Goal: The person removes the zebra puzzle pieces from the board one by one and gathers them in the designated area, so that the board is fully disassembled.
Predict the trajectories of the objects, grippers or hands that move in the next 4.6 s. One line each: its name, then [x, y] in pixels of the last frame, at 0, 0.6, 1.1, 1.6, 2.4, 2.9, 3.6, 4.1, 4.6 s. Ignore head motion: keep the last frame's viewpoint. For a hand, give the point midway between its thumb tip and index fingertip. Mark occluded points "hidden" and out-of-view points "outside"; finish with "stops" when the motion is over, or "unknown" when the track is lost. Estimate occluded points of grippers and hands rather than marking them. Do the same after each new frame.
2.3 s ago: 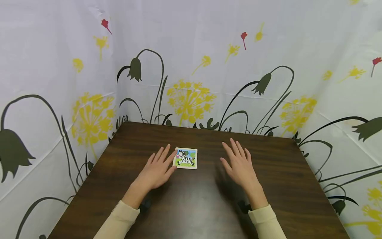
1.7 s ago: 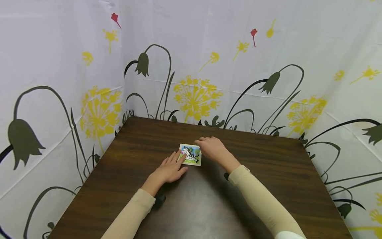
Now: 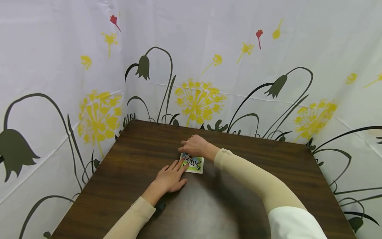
blue puzzle piece with zebra ears: hidden hidden [185, 155] [186, 153] [186, 152] [186, 153] [190, 150] [205, 155] [211, 158]
right hand: [176, 150] [175, 153] [177, 155] [176, 154] [175, 153] [179, 151] [183, 146] [198, 150] [205, 153]

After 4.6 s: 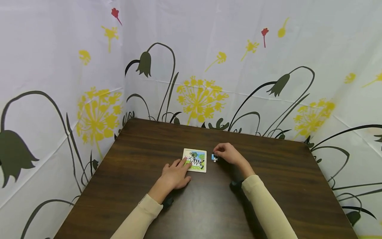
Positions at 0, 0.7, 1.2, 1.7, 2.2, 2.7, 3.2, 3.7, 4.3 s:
right hand: [207, 152] [209, 153] [203, 148] [184, 152] stops

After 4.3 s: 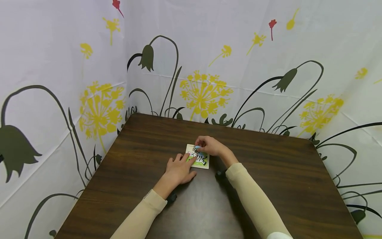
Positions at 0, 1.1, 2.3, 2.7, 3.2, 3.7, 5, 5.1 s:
blue and dark green puzzle piece: [198, 149] [198, 147] [224, 150] [232, 150] [230, 150] [232, 150] hidden hidden
right hand: [189, 148] [190, 146] [215, 147] [224, 147] [224, 148] [226, 151] [203, 148] [201, 147]

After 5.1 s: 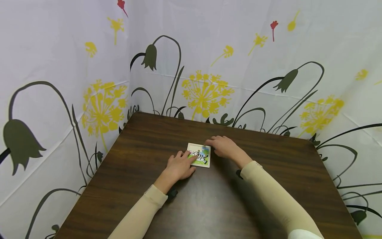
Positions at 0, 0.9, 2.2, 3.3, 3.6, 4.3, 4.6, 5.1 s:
blue and light green corner puzzle piece: [206, 149] [205, 150] [203, 147] [233, 150] [243, 152] stops
right hand: [202, 146] [196, 146] [195, 147] [225, 146] [234, 147] [236, 151] stops

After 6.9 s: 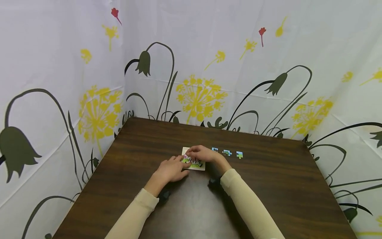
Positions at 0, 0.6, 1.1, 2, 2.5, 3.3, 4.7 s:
puzzle piece with pink zebra muzzle: [187, 157] [187, 157] [187, 157] [187, 157] [188, 157] [188, 157] [215, 160]
right hand: [180, 154] [180, 153] [179, 155] [180, 157] [180, 156] [180, 156] [209, 159]

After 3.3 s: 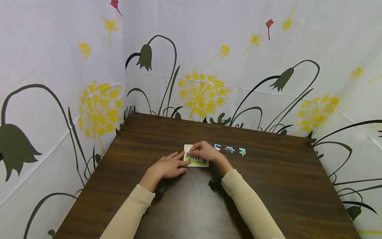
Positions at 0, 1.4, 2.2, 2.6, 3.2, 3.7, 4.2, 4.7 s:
puzzle piece with pink zebra muzzle: [190, 154] [218, 157] [217, 157] [217, 157] hidden hidden hidden hidden
right hand: [182, 153] [211, 156] [211, 157] [211, 158] [198, 153] [188, 154] [190, 152] [191, 151]

